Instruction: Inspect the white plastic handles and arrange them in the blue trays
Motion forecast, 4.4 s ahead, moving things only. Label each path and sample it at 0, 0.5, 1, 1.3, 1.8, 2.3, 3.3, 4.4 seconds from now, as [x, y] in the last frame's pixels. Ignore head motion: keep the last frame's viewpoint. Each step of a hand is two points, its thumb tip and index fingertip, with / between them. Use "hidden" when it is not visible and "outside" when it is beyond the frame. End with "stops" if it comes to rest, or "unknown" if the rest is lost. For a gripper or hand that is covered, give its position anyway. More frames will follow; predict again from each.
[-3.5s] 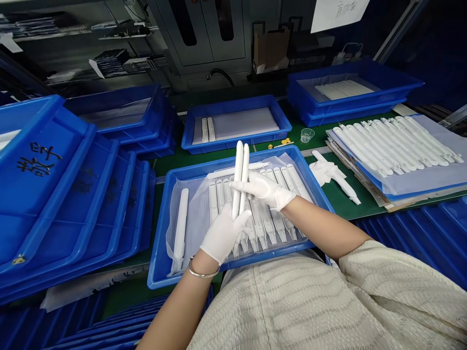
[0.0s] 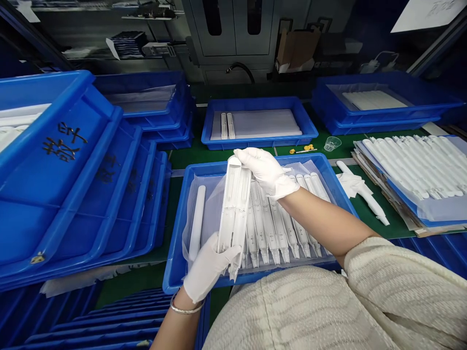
white plastic handle: [228, 208] [217, 209] [204, 213] [207, 220] [217, 224] stops
white plastic handle: [242, 212] [234, 217] [228, 221] [223, 224] [229, 224] stops
white plastic handle: [197, 224] [197, 224] [197, 224] [197, 224] [197, 224] [199, 213] hidden [277, 195]
white plastic handle: [265, 174] [265, 174] [265, 174] [265, 174] [269, 172] [256, 174] [337, 194] [324, 204]
left hand: [240, 245]/[236, 236] [234, 238]/[230, 228] [207, 229]/[209, 238] [205, 233]/[207, 233] [208, 235]/[205, 228] [198, 232]/[202, 208] unknown

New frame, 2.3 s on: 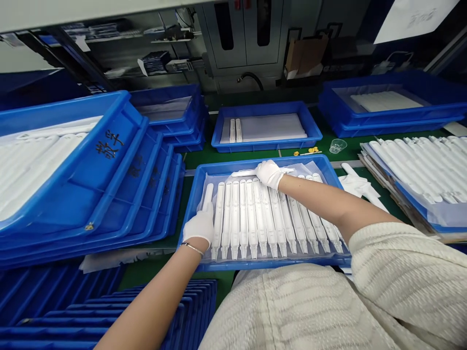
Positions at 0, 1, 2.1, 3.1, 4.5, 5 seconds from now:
white plastic handle: [206, 208] hidden [299, 193] [331, 199] [327, 193] [319, 194]
white plastic handle: [257, 173] [316, 185] [309, 195] [304, 205] [334, 201] [299, 200]
right hand: [265, 174]/[262, 173] [273, 165]/[269, 176] [269, 181]/[267, 188] [298, 137]/[283, 148] [275, 169]/[278, 173] [299, 154]/[280, 177]

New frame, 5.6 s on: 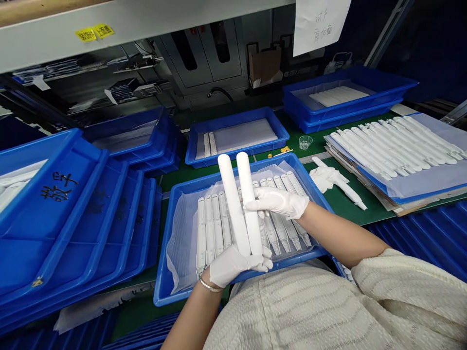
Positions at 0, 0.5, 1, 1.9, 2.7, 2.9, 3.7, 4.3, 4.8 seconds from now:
white plastic handle: [234, 207] [238, 206] [239, 201] [243, 208] [253, 228] [252, 232] [246, 208] [239, 203] [249, 220]
white plastic handle: [250, 205] [251, 205] [252, 201] [249, 208] [261, 225] [260, 225] [253, 208] [245, 203] [256, 220]
right hand: [244, 209]/[246, 212] [239, 210]/[242, 208] [241, 198]/[242, 196] [240, 200]/[242, 204] [251, 192]/[252, 204] [253, 195]/[245, 201] [238, 203]/[248, 206] [235, 232]/[241, 230] [243, 164]/[254, 175]

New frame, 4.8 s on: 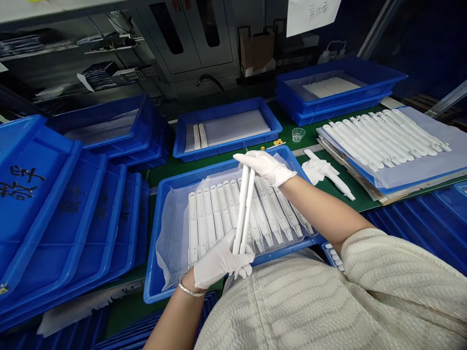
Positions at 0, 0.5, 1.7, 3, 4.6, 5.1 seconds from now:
white plastic handle: [241, 214] [234, 201] [229, 199] [181, 232] [184, 228] [184, 228]
white plastic handle: [247, 214] [241, 203] [241, 202] [234, 176] [237, 173] [237, 173]
left hand: [257, 256]/[248, 241] [249, 244]/[241, 235] [236, 229]/[229, 225] [181, 247]/[180, 241] [203, 240]/[210, 226] [217, 236]/[225, 224]

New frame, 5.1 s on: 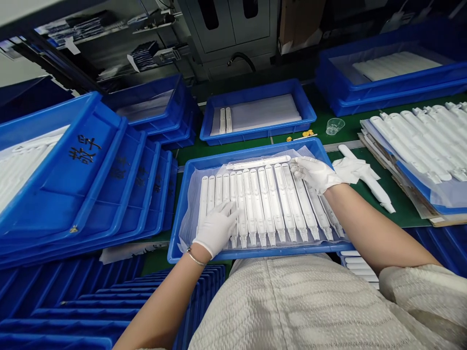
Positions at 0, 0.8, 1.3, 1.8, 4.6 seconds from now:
blue tray of white handles: [257, 201] [257, 201] [257, 201] [257, 201] outside
left hand: [232, 221]/[241, 211] [252, 224]/[259, 216] [272, 224]/[277, 217] [294, 224]/[299, 218] outside
right hand: [295, 159]/[294, 160] [296, 156]/[296, 158] [300, 151]/[302, 155] [327, 135]/[320, 143] unknown

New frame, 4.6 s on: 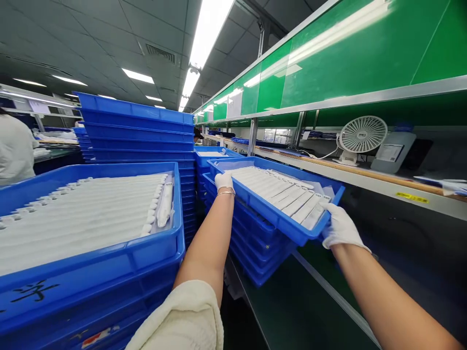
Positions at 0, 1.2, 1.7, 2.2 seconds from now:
blue tray of white handles: [271, 194] [255, 188] hidden hidden
left hand: [230, 168]/[228, 171] [225, 218]/[223, 214] outside outside

